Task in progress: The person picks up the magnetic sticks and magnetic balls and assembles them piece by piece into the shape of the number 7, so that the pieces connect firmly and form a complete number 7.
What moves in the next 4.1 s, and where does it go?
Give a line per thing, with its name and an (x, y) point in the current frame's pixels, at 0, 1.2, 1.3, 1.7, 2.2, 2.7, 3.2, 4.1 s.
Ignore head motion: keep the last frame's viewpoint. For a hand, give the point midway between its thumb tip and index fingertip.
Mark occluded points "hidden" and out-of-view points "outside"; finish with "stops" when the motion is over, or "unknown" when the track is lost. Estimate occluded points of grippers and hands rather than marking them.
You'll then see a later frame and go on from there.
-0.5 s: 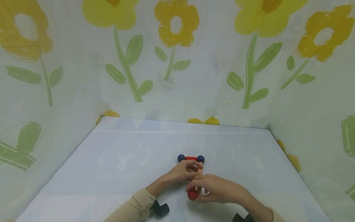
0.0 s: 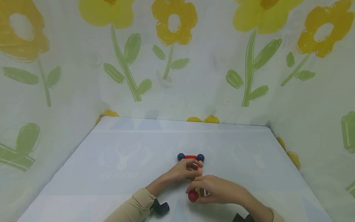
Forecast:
left hand: (200, 171) (200, 171) (201, 171) (200, 172) (200, 171) (200, 171) (200, 172) (185, 166)
right hand: (192, 200) (196, 206) (196, 207) (196, 206) (195, 206) (192, 205) (192, 203) (195, 194)

